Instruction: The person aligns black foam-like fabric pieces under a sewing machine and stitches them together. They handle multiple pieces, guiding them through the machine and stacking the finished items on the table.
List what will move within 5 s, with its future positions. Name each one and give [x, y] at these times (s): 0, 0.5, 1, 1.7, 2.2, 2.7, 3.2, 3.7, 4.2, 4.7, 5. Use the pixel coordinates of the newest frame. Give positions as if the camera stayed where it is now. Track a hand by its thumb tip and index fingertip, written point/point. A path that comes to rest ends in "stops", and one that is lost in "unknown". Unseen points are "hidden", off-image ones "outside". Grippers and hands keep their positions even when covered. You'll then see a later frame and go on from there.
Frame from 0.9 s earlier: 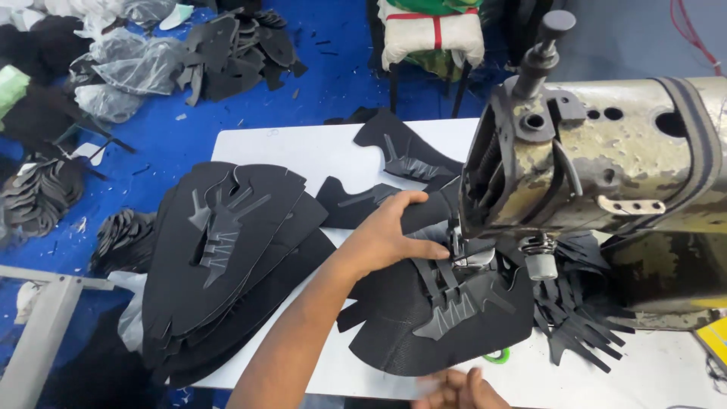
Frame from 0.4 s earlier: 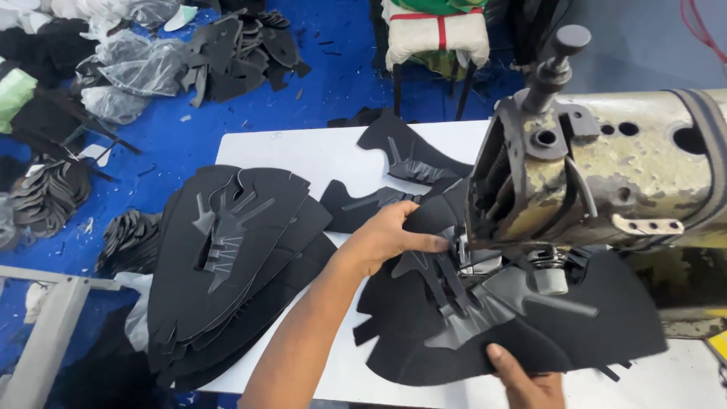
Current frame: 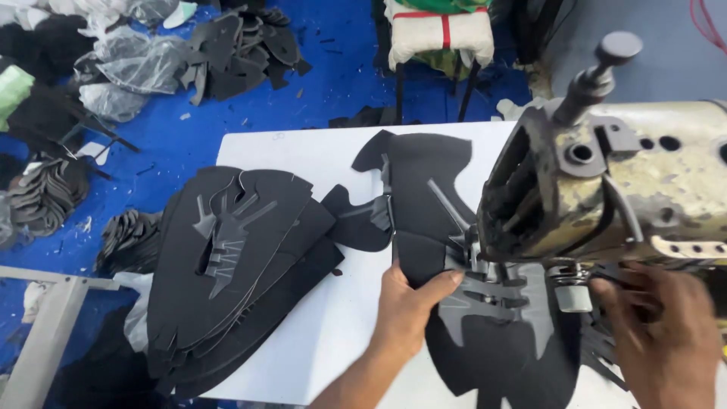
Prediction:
black shoe upper with gray overlay: [477, 284] [460, 283] [458, 279] [461, 276] [471, 277] [470, 280] [470, 280] [470, 280] [470, 280] [461, 314] [462, 321]
black fabric piece with gray overlay: [363, 216] [363, 216] [363, 216] [363, 216] [363, 216] [363, 216] [319, 290] [335, 264] hidden hidden hidden
green-handled scissors: hidden hidden hidden hidden hidden hidden [488, 387] [455, 360] [463, 362] [477, 366] [477, 366]
left hand: [456, 279]/[448, 260] [449, 283]/[444, 270] [452, 277]/[443, 262] [452, 273]/[446, 264] [453, 271]/[448, 258] [390, 271]/[365, 235] [390, 272]/[386, 277] [373, 248]/[373, 258] [419, 206]/[425, 168] [457, 293]/[440, 253] [460, 296]/[443, 258]
right hand: [595, 296]/[625, 269] [530, 313]/[479, 271] [532, 306]/[479, 264] [531, 302]/[480, 262] unknown

